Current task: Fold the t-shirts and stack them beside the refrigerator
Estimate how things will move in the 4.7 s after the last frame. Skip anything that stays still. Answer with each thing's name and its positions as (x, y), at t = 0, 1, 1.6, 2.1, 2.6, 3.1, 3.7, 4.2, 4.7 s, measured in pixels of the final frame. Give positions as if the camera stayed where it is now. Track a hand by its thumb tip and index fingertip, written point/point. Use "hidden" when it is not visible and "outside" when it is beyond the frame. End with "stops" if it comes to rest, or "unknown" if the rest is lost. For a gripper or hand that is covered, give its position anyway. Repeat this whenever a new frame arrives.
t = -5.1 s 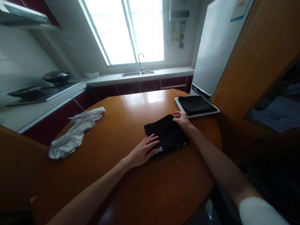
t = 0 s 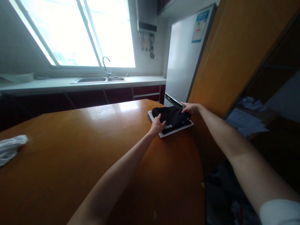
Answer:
white t-shirt: (10, 148) (10, 148) (10, 148) (10, 148) (10, 148) (10, 148) outside (91, 167) (81, 171)
left hand: (166, 121)/(161, 113) (166, 118)/(165, 111) (147, 133)/(147, 124) (105, 171)/(105, 157) (105, 175)/(105, 161) (48, 172)/(46, 163) (32, 180)/(29, 174) (79, 176)/(88, 172) (83, 165)/(86, 158)
right hand: (181, 114)/(180, 103) (171, 109)/(171, 106) (170, 108)/(167, 104) (120, 153)/(120, 145) (121, 160)/(121, 151) (121, 160)/(122, 151) (121, 161)/(122, 151) (130, 148)/(127, 143) (119, 163)/(114, 157)

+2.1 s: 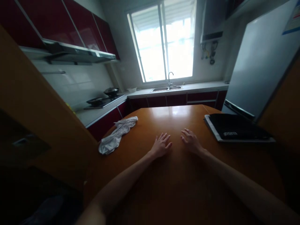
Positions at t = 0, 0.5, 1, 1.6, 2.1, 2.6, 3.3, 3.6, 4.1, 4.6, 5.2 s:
white t-shirt: (117, 134) (117, 134) (117, 134) (128, 131) (169, 136) (163, 136) (163, 137) (164, 138) (165, 148) (170, 88) (170, 123)
left hand: (172, 144)/(172, 136) (172, 146)/(171, 139) (148, 133)/(147, 129) (142, 135)/(140, 132) (160, 140)/(162, 141) (162, 135)/(163, 132) (157, 130)/(158, 130) (153, 145)/(151, 142) (148, 131)/(146, 131) (139, 82)/(141, 79) (145, 136)/(147, 136)
right hand: (182, 137)/(181, 132) (181, 143)/(180, 137) (181, 143)/(181, 138) (180, 143)/(181, 138) (190, 135)/(188, 131) (181, 143)/(177, 138) (185, 135)/(187, 133) (188, 132)/(187, 128) (199, 152)/(198, 147) (195, 69)/(193, 69) (197, 132)/(199, 135)

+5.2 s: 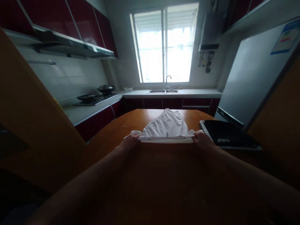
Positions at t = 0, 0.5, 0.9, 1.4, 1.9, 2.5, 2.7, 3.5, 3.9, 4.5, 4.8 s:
white t-shirt: (166, 127) (168, 138) (167, 100) (164, 129) (161, 146) (162, 146) (162, 146) (163, 163) (163, 168) stops
left hand: (140, 140)/(142, 140) (141, 138)/(136, 136) (136, 94)/(138, 91) (136, 144)/(140, 144) (129, 162)/(131, 155) (108, 153)/(108, 148) (130, 169)/(134, 164) (138, 165)/(140, 155) (133, 149)/(136, 143) (141, 124)/(140, 124) (142, 121)/(140, 121)
right hand: (193, 138)/(195, 141) (191, 136)/(196, 135) (197, 92)/(194, 88) (193, 141)/(194, 145) (193, 154)/(196, 156) (217, 156)/(218, 159) (203, 166)/(202, 167) (193, 168)/(189, 157) (193, 148)/(191, 146) (176, 121)/(180, 121) (177, 119)/(179, 119)

